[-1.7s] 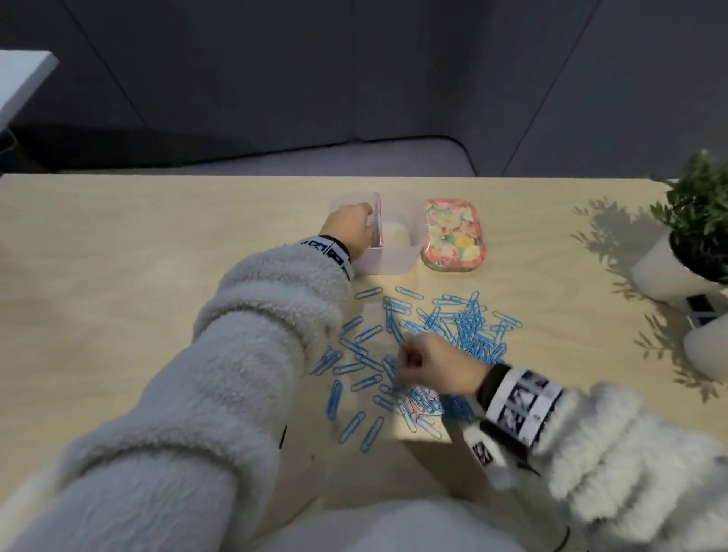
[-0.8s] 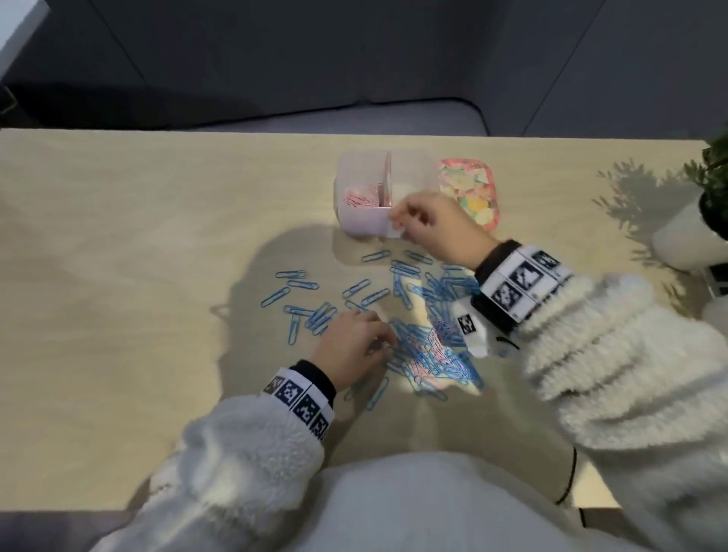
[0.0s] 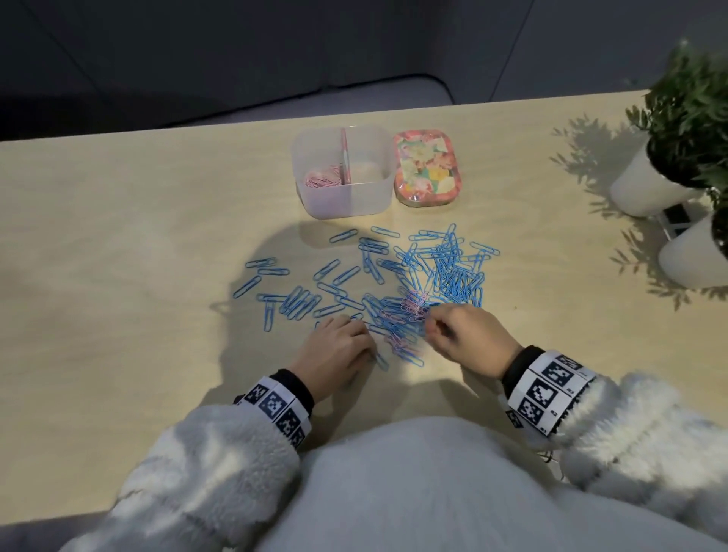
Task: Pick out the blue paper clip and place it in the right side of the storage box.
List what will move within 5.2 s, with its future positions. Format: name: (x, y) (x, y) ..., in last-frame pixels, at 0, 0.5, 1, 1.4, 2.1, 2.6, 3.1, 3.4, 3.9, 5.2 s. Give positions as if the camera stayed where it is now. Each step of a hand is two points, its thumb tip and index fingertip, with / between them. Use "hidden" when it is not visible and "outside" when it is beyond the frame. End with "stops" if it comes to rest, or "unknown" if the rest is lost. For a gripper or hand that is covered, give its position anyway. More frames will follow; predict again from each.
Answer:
left hand: (371, 356)/(368, 361) (385, 350)/(381, 357) (383, 334)/(383, 327) (381, 340)/(378, 335) (359, 315)/(367, 316) (402, 337)/(400, 331) (321, 291)/(334, 287) (354, 315)/(341, 324) (348, 315)/(344, 323) (377, 286)/(387, 284)
right hand: (428, 336)/(431, 336) (439, 354)/(452, 354) (416, 360)/(415, 362) (418, 340)/(420, 341) (434, 320)/(441, 318) (430, 352)/(429, 348) (416, 305)/(407, 313) (393, 315)/(400, 315) (446, 298)/(456, 305) (406, 300)/(418, 301)

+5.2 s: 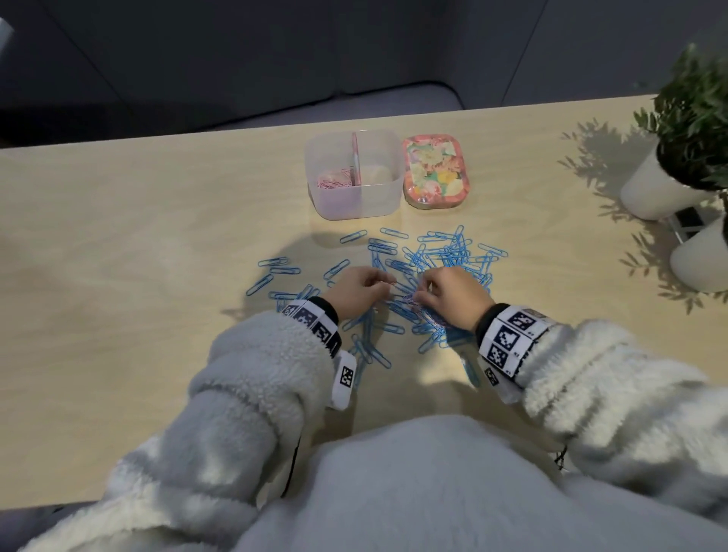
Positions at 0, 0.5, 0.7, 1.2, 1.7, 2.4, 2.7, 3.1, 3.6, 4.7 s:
bunch of pink paper clips: hidden (441, 313) (457, 295) (487, 297) (459, 311) (445, 315) (458, 270) (397, 152) (325, 169) hidden
left hand: (386, 285)/(395, 284) (387, 292)/(389, 292) (399, 299)/(398, 297) (401, 284)/(396, 287) (421, 315)/(417, 308) (388, 285)/(386, 286) (339, 177)/(345, 179) (336, 154)/(333, 153) (307, 222)/(312, 204) (409, 334)/(412, 327)
right hand: (414, 299)/(425, 300) (428, 296)/(434, 302) (451, 285)/(453, 288) (485, 270)/(480, 278) (442, 324)/(452, 321) (442, 316)/(444, 317) (438, 280)/(449, 292) (381, 168)/(386, 177) (327, 137)/(325, 165) (451, 325)/(456, 325)

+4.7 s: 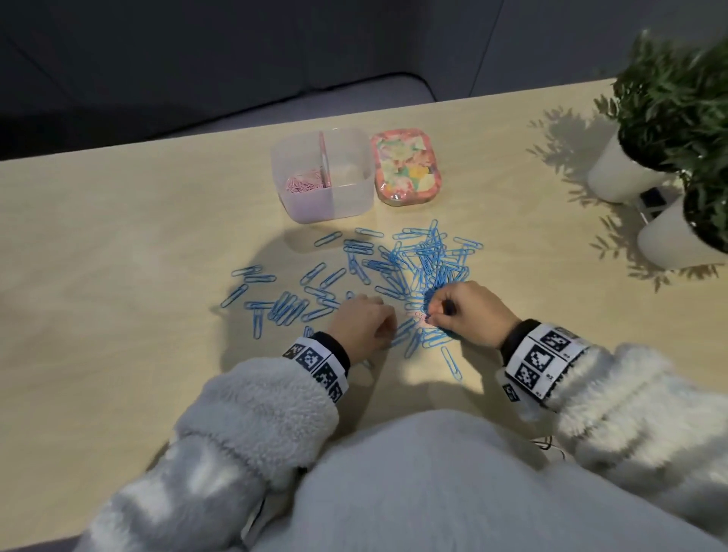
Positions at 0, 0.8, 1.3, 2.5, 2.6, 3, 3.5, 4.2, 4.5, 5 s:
pile of blue paper clips: (404, 273) (404, 273) (404, 273) (404, 273) (404, 273) (404, 273) (404, 273) (404, 273) (379, 290) (381, 293)
small bunch of pink paper clips: (422, 318) (437, 299) (465, 280) (438, 253) (433, 242) (367, 169) hidden hidden hidden hidden
left hand: (390, 334)/(393, 326) (399, 314)/(395, 309) (391, 304)/(391, 302) (365, 264)/(370, 264) (330, 219)/(336, 222) (299, 167)/(308, 162) (239, 296)/(237, 275) (257, 295)/(246, 277) (334, 302)/(313, 282) (340, 305)/(330, 282)
right hand: (431, 322)/(436, 322) (439, 302)/(442, 305) (468, 281)/(462, 287) (441, 259)/(439, 255) (436, 249)/(435, 248) (376, 172)/(370, 171) (333, 168)/(311, 171) (454, 241)/(458, 242) (406, 320)/(418, 277) (451, 258)/(440, 251)

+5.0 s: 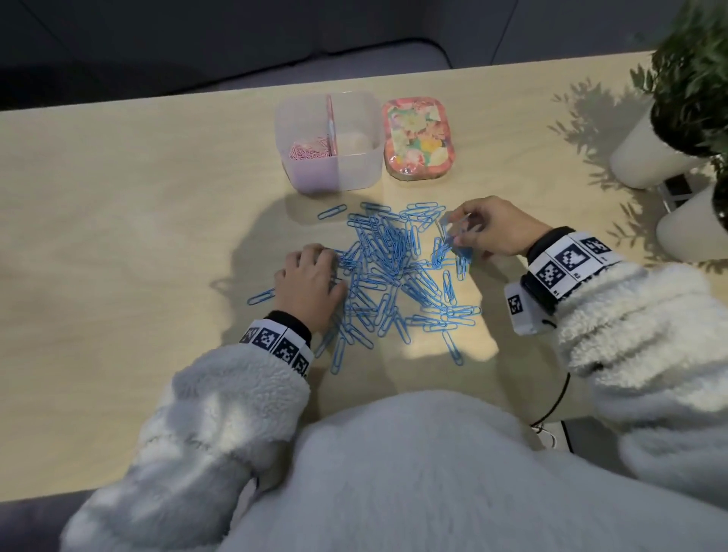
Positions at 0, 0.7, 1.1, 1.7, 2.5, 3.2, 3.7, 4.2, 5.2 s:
pile of blue paper clips: (384, 271) (382, 275) (374, 288) (388, 287) (388, 287) (386, 287) (381, 288) (390, 288) (390, 288)
bunch of blue paper clips: hidden (372, 206) (370, 234) (362, 97) (360, 122) (359, 143) (359, 143) hidden hidden
bunch of blue paper clips: hidden hidden hidden hidden hidden (399, 247) (389, 250) (367, 124) hidden
left hand: (342, 281)/(332, 257) (361, 239)/(350, 211) (352, 250)/(349, 241) (337, 253)/(342, 248) (363, 125)/(368, 138) (366, 244)/(370, 218) (363, 248)/(363, 240) (357, 242)/(355, 237) (368, 135)/(369, 146)
right hand: (460, 238)/(448, 230) (368, 223)/(377, 201) (370, 246)/(366, 232) (363, 107)/(363, 91) (429, 148)/(418, 153) (387, 253)/(400, 239) (398, 251)/(391, 248) (366, 126)/(369, 121) (480, 246)/(480, 253)

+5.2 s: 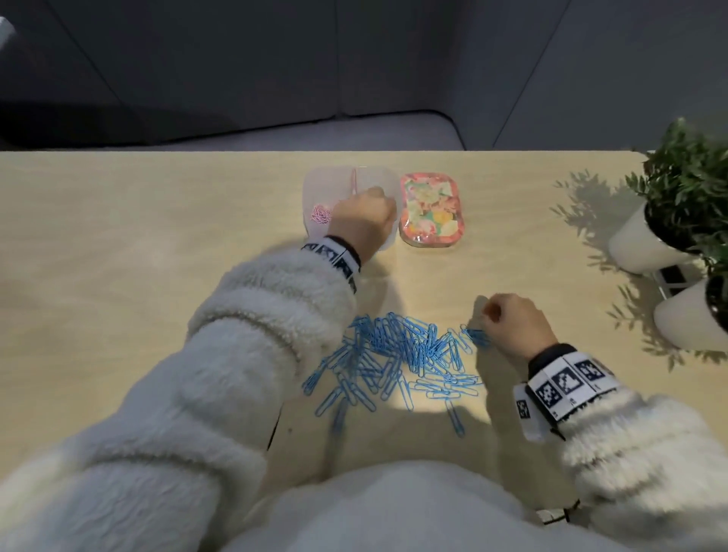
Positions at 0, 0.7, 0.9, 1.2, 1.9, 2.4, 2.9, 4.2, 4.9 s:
pile of blue paper clips: (392, 353) (398, 361) (391, 363) (392, 364) (377, 360) (377, 360) (410, 368) (378, 356) (366, 355)
bunch of blue paper clips: hidden (426, 341) (421, 335) (422, 312) (376, 207) hidden hidden hidden hidden
bunch of blue paper clips: hidden hidden hidden hidden hidden hidden (456, 371) (431, 309) (379, 208)
bunch of blue paper clips: hidden hidden hidden hidden hidden hidden hidden (389, 329) (371, 233)
left hand: (387, 208)/(387, 216) (397, 353)/(406, 323) (396, 329)/(399, 325) (381, 321)/(383, 321) (358, 234)/(360, 238) (366, 197)/(375, 196) (420, 386)/(433, 319) (385, 328)/(391, 321) (376, 236)/(378, 227)
right hand: (485, 316)/(485, 323) (411, 373)/(425, 340) (420, 348)/(419, 335) (425, 321)/(430, 317) (367, 191)/(373, 193) (430, 270)/(426, 277) (452, 440)/(450, 350) (436, 320)/(437, 316) (384, 183)/(380, 191)

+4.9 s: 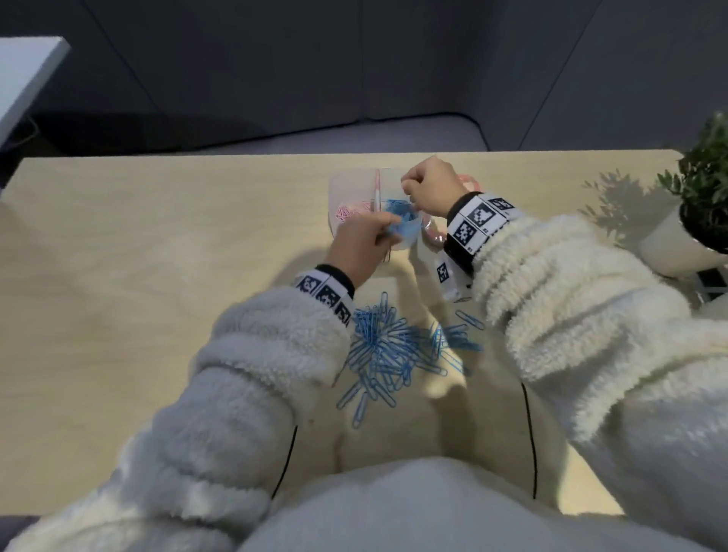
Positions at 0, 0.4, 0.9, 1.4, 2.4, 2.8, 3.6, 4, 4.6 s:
pile of blue paper clips: (384, 351) (384, 351) (384, 351) (363, 328) (380, 356) (380, 356) (364, 355) (368, 369) (384, 350)
bunch of blue paper clips: (394, 231) (399, 180) hidden hidden hidden hidden hidden hidden hidden
bunch of blue paper clips: (455, 337) (455, 337) (456, 338) (451, 343) (401, 188) hidden hidden hidden hidden
bunch of blue paper clips: hidden hidden hidden hidden hidden hidden (337, 324) (339, 337) (391, 221)
blue paper clip: (297, 341) (297, 341) (297, 341) (297, 341) hidden hidden (300, 340) (316, 342) (340, 346)
left hand: (398, 235)/(401, 226) (401, 190)/(402, 183) (419, 253)/(430, 258) (437, 341)/(431, 322) (404, 280)/(402, 274) (401, 198)/(402, 207) (296, 347)/(294, 335) (348, 375)/(331, 337) (333, 348)/(334, 338)
right hand: (407, 183)/(403, 191) (470, 254)/(462, 259) (445, 366)/(461, 317) (455, 350)/(450, 336) (404, 201)/(410, 199) (434, 203)/(427, 210) (336, 310)/(337, 297) (344, 333)/(339, 325) (392, 229)/(393, 229)

